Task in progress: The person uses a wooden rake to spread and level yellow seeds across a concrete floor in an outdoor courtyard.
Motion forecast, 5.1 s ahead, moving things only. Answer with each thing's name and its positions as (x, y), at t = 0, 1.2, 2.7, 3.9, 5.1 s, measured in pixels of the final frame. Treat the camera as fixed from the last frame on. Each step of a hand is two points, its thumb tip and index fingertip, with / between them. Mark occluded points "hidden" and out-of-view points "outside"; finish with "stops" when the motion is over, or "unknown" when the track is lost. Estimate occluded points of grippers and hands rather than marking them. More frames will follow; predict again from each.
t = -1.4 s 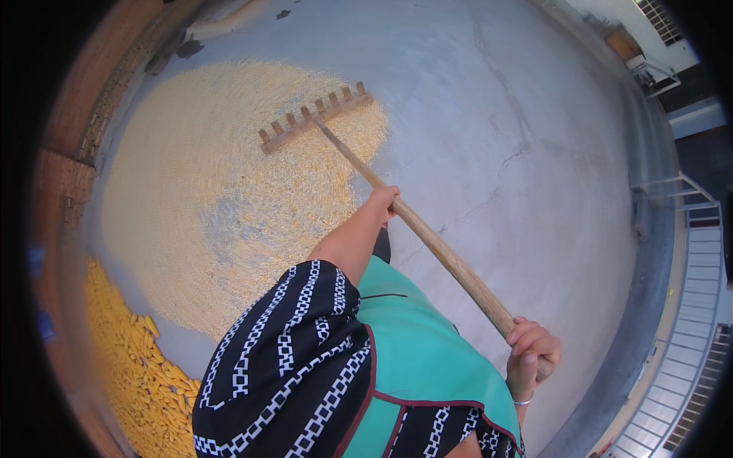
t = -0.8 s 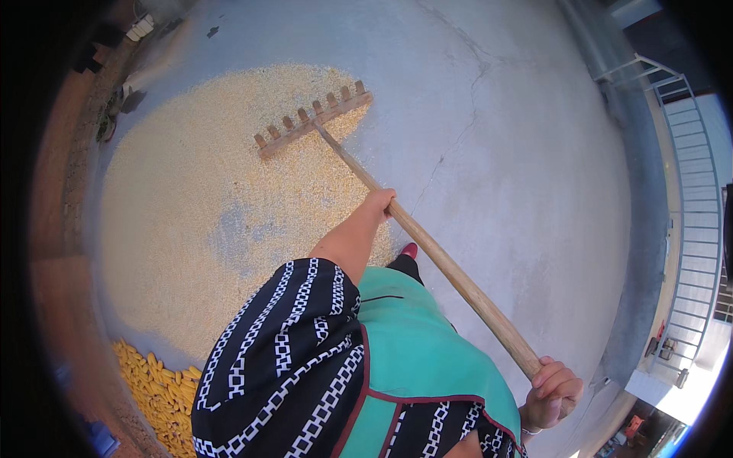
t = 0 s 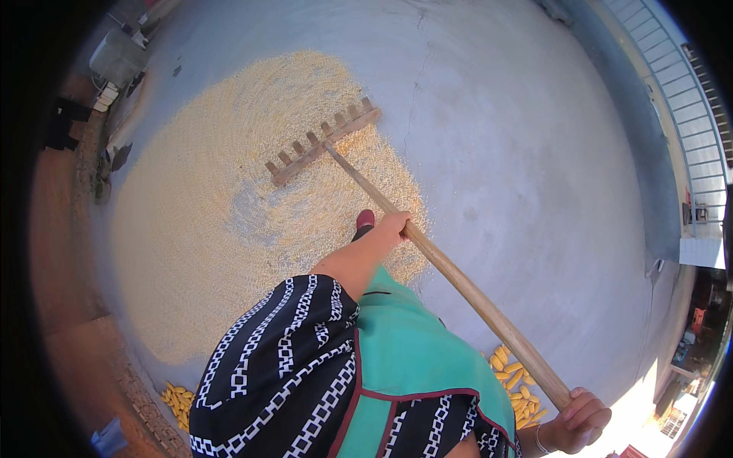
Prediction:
wooden rake: (380, 200) (134, 256) (182, 186) (123, 297) (210, 190)
left hand: (410, 214)/(407, 216) (190, 219)/(190, 222) (243, 189)/(245, 191) (150, 275)/(151, 276) (274, 183)/(277, 186)
right hand: (587, 431)/(580, 428) (148, 400)/(174, 401) (206, 106)/(245, 113) (112, 271)/(112, 266) outside

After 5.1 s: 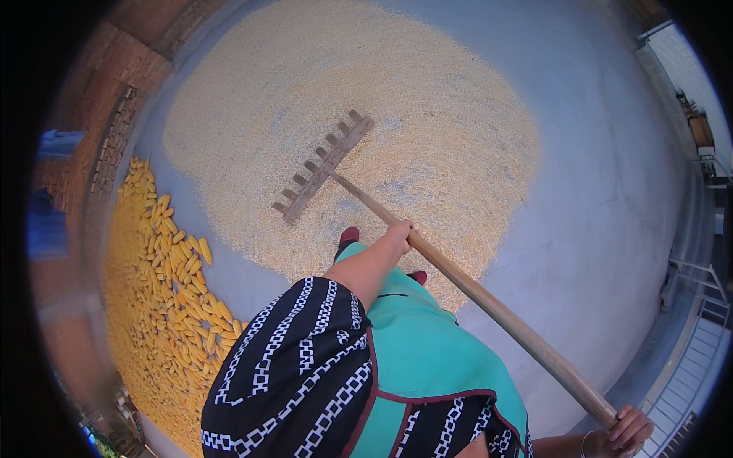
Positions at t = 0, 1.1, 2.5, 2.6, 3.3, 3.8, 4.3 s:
wooden rake: (383, 213) (368, 127) (285, 313) (280, 310) (192, 228) (159, 163) (134, 139)
left hand: (412, 223)/(410, 224) (409, 158)/(407, 159) (324, 323)/(324, 320) (321, 321)/(322, 318) (220, 257)/(222, 254) (187, 200)/(191, 200) (160, 166)/(163, 165)
right hand: (629, 454)/(625, 451) (389, 308)/(392, 321) (140, 427)/(142, 421) (145, 398)/(146, 393) (83, 250)/(88, 250) (70, 170)/(73, 170) (77, 139)/(80, 141)

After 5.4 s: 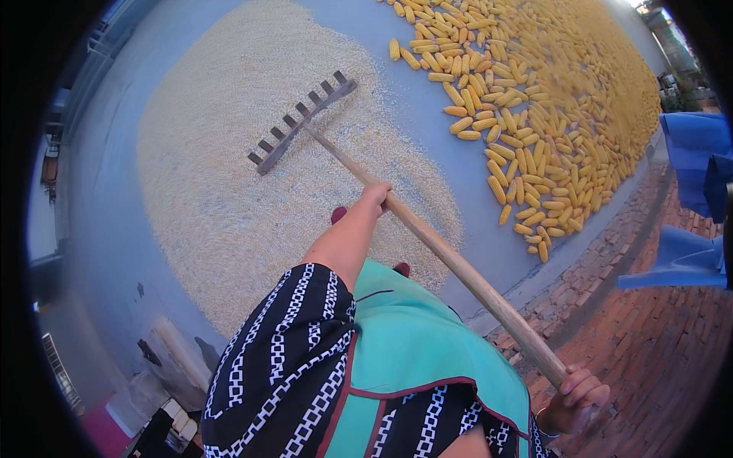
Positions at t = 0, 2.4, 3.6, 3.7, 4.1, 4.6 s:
wooden rake: (363, 175) (352, 37) (323, 15) (317, 2) outside outside
left hand: (393, 185)/(390, 188) (357, 37)/(360, 39) (326, 57)/(329, 59) (320, 43)/(323, 45) (305, 19)/(307, 22) (267, 0)/(270, 2)

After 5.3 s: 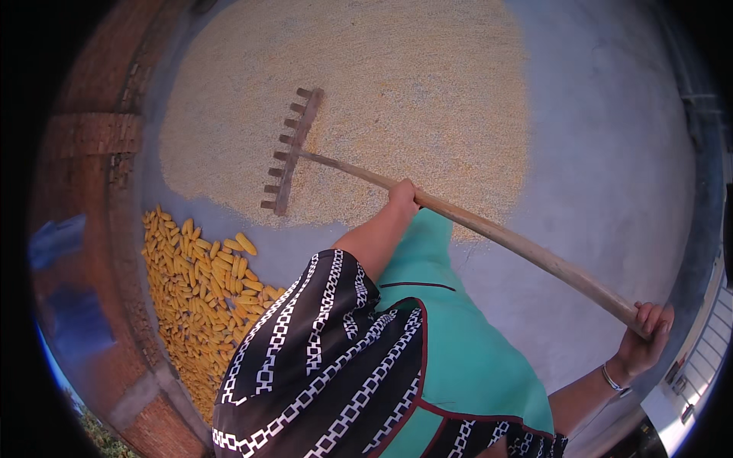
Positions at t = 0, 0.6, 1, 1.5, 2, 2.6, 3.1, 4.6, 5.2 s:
wooden rake: (384, 182) (571, 210) (619, 235) (639, 249) (640, 196) (631, 125) (613, 38) outside outside
left hand: (411, 180)/(411, 183) (554, 209)/(551, 211) (609, 228)/(604, 228) (645, 251)/(642, 254) (610, 177)/(608, 178) (579, 126)/(576, 127) (575, 51)/(571, 56) outside outside
right hand: (668, 324)/(659, 328) (711, 303)/(707, 306) (719, 304)/(716, 307) unknown

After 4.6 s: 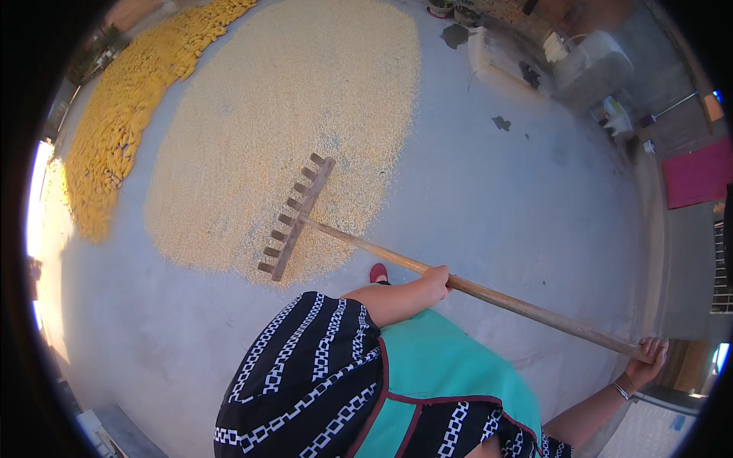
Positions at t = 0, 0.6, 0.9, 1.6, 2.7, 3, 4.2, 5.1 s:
wooden rake: (405, 262) (351, 117) (332, 84) (273, 36) (233, 7) (221, 9) (206, 1) (187, 4)
left hand: (446, 268)/(443, 269) (391, 125)/(390, 129) (365, 88)/(365, 93) (302, 41)/(304, 45) (256, 16)/(256, 19) (243, 18)/(243, 22) (222, 13)/(222, 15) (205, 13)/(205, 14)
right hand: (665, 349)/(659, 353) (610, 118)/(605, 123) (538, 19)/(538, 27) outside outside outside outside (158, 10)/(158, 11)

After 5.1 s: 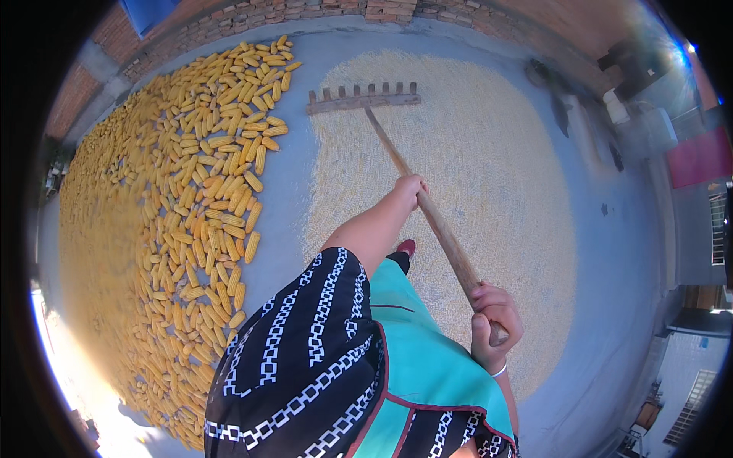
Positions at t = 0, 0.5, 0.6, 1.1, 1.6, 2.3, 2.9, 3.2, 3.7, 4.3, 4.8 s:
wooden rake: (402, 166) (363, 265) (354, 285) (330, 391) outside outside outside outside outside outside outside
left hand: (422, 179)/(420, 180) (411, 260)/(410, 259) (405, 278)/(404, 275) (388, 363)/(389, 360) (391, 436)/(389, 435) outside outside outside outside outside outside
right hand: (476, 311)/(482, 314) outside outside outside outside outside outside outside outside unknown

